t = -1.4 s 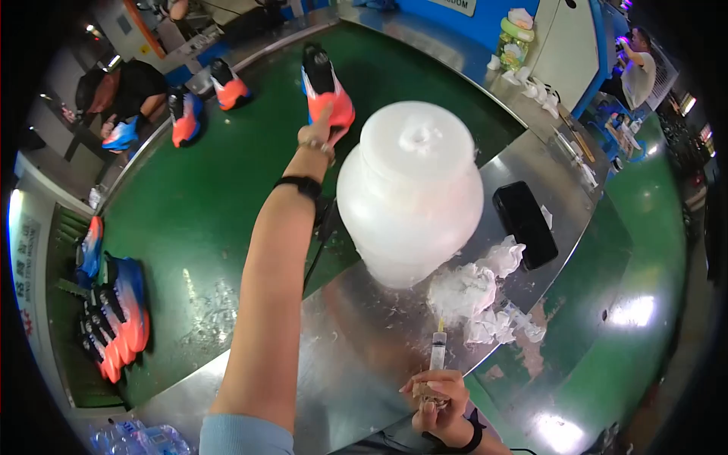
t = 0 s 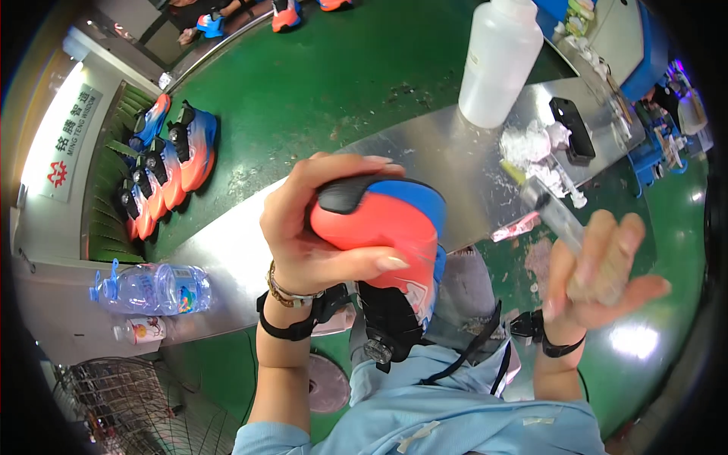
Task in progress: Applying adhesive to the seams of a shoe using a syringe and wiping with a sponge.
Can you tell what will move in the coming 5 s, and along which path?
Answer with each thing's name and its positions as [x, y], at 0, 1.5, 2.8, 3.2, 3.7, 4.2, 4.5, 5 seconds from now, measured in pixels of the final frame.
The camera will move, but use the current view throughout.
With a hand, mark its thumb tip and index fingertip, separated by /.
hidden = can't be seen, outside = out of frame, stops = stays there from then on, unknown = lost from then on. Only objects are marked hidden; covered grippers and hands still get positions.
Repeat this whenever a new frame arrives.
glue syringe with sponge pad: [565, 225] [467, 241] [459, 242] [448, 241] [447, 262] [475, 291] [512, 296] [533, 287]
orange and blue sneaker: [387, 250] [369, 198] [333, 221] [338, 249] [376, 264] [384, 262] [402, 247] [418, 233]
left hand: [410, 259]/[371, 158] [339, 152]/[301, 96] [257, 172]/[252, 170] [264, 288]/[275, 286] [357, 345]/[358, 320] [388, 338]/[408, 303] [424, 314]/[447, 271] [454, 273]/[470, 233]
right hand: [657, 289]/[621, 243] [559, 243]/[504, 255] [498, 252]/[471, 251] [491, 247]/[463, 241] [501, 255]/[464, 251] [537, 290]/[503, 271] [599, 316]/[567, 283] [604, 327]/[582, 283]

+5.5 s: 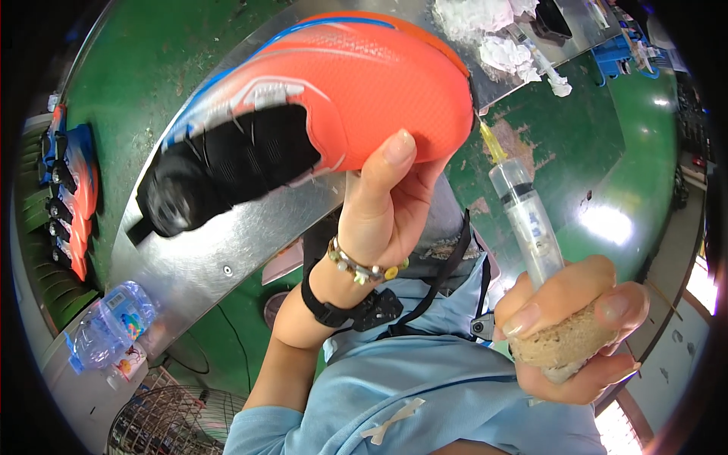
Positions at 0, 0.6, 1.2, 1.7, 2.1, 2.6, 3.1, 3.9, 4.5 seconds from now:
glue syringe with sponge pad: [531, 227] [506, 219] [535, 93] [506, 80] [496, 97] [517, 66] [515, 50] [511, 72] [531, 89]
orange and blue sneaker: [313, 119] [300, 83] [95, 113] [82, 140] stops
left hand: [354, 135]/[401, 94] [365, 76]/[396, 73] [91, 144]/[106, 139] [183, 177]/[179, 141] [254, 123]/[255, 86] outside unknown
right hand: [612, 380]/[618, 280] [571, 382]/[520, 311] [588, 120]/[547, 80] [548, 84]/[518, 64] [520, 97]/[488, 74] [567, 94]/[496, 51] [578, 88]/[531, 96] [525, 86]/[493, 80] [572, 86]/[523, 85]

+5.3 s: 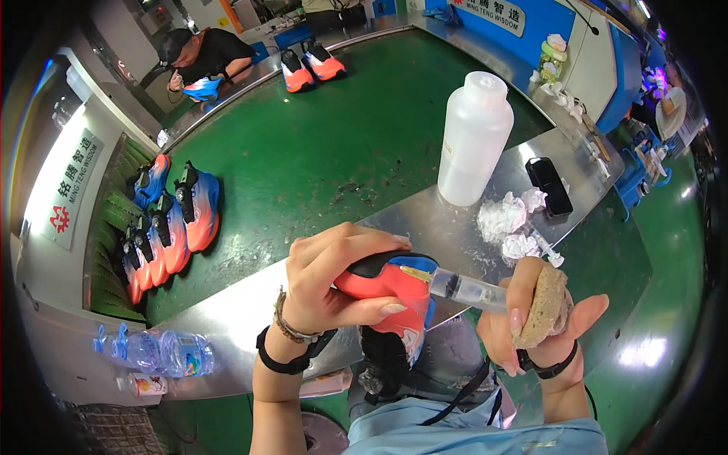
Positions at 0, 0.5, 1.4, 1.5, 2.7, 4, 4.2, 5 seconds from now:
glue syringe with sponge pad: [478, 293] [459, 292] [444, 326] [444, 327] [430, 298] [496, 350] [506, 341] [509, 322]
orange and blue sneaker: [392, 307] [389, 229] [368, 260] [364, 262] [369, 314] [409, 306] [417, 300] [433, 268]
left hand: [410, 310]/[389, 239] [360, 273]/[348, 212] [276, 204]/[282, 183] [275, 202]/[280, 182] [318, 376]/[323, 361] [425, 349]/[447, 311] [439, 334]/[459, 295] [455, 276]/[467, 263]
right hand: [623, 303]/[511, 322] [562, 312]/[481, 317] [487, 343]/[452, 346] [488, 343]/[453, 347] [465, 301]/[435, 313] [555, 364]/[505, 370] [571, 362]/[514, 369] [547, 403]/[507, 354]

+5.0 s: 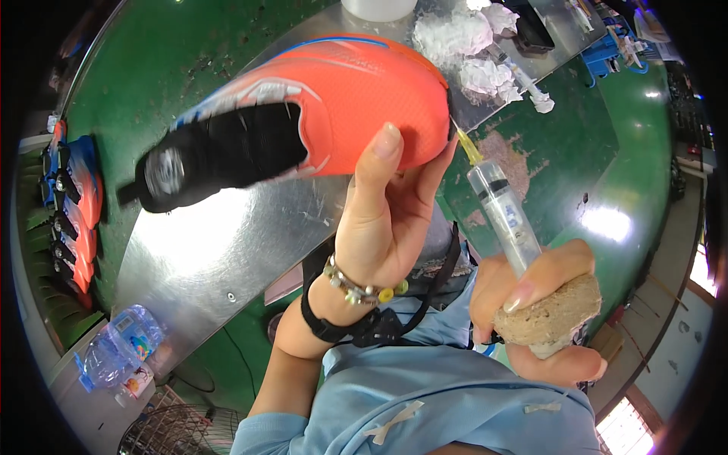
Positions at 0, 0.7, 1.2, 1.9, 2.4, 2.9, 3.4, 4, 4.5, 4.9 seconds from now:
glue syringe with sponge pad: [507, 220] [474, 228] [537, 206] [451, 75] [441, 86] [438, 88] [438, 89] [460, 94] [495, 125] [494, 439]
orange and blue sneaker: [313, 119] [303, 102] [301, 89] [93, 158] [86, 171] stops
orange and blue sneaker: hidden hidden hidden outside outside outside outside [218, 339] hidden hidden
left hand: [378, 127]/[403, 102] [356, 94]/[399, 103] [347, 90]/[377, 87] [109, 195]/[107, 190] outside outside [241, 79]/[241, 81] [173, 327]/[162, 308] [169, 323]/[75, 224] [252, 382]/[74, 260]
right hand: [576, 405]/[504, 282] [481, 373]/[461, 286] [541, 365]/[517, 263] [446, 73]/[433, 76] [425, 97]/[427, 89] [426, 130]/[428, 107] [418, 115]/[428, 93] [451, 91]/[439, 95] [515, 135]/[482, 127] unknown

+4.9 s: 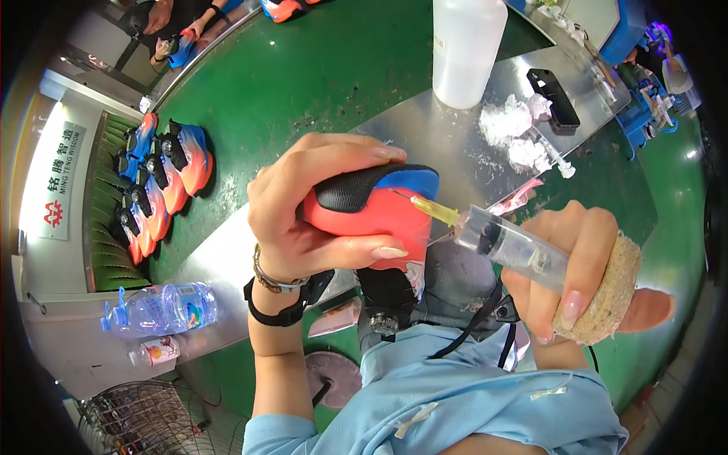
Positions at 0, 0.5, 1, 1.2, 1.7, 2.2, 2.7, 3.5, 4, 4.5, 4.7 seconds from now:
glue syringe with sponge pad: [521, 249] [511, 218] [441, 204] [429, 212] [441, 232] [436, 211] [422, 201] [445, 251] [517, 259] [527, 247] [520, 243]
orange and blue sneaker: [381, 222] [386, 195] [356, 163] [347, 169] [340, 187] [340, 189] [344, 217] [381, 235] [418, 210] [419, 195] [421, 182]
left hand: [406, 246]/[372, 149] [401, 236]/[369, 123] [283, 144]/[270, 93] [259, 129]/[257, 90] [228, 115]/[241, 95] [235, 147]/[240, 143] [263, 283]/[266, 272] [366, 317]/[377, 286] [424, 254]/[447, 222] [450, 220]/[467, 183] [452, 199]/[467, 170]
right hand: [673, 322]/[568, 296] [651, 250]/[559, 254] [552, 208]/[464, 233] [510, 216]/[448, 238] [492, 239]/[454, 253] [481, 218]/[441, 238] [472, 193]/[428, 217] [508, 223]/[464, 263] [601, 274]/[534, 287] [598, 321]/[535, 285] [560, 333]/[524, 281]

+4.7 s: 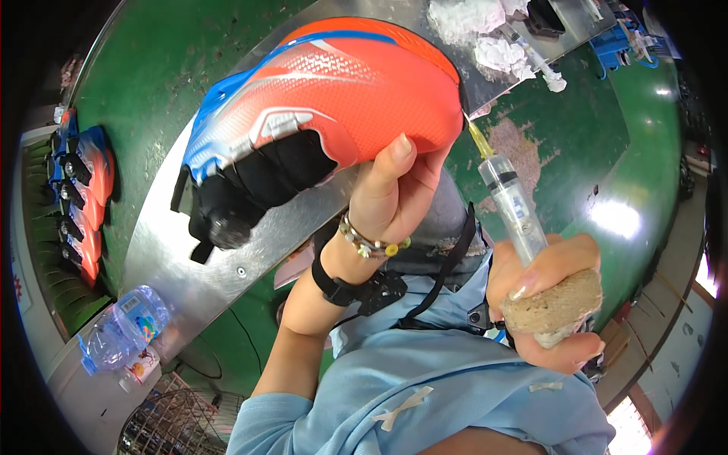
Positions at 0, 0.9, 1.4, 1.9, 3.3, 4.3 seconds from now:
glue syringe with sponge pad: [515, 213] [479, 215] [576, 170] [510, 106] [430, 54] [425, 62]
orange and blue sneaker: [318, 119] [308, 87] [152, 90] hidden hidden hidden
left hand: [386, 137]/[412, 81] [370, 93]/[403, 90] [155, 105]/[178, 90] [149, 196]/[124, 184] [249, 246]/[219, 222] [241, 240]/[215, 215]
right hand: [570, 384]/[520, 275] [462, 347]/[472, 278] [575, 248]/[556, 197] [524, 129]/[506, 124] [416, 62]/[418, 67] [399, 80]/[412, 64]

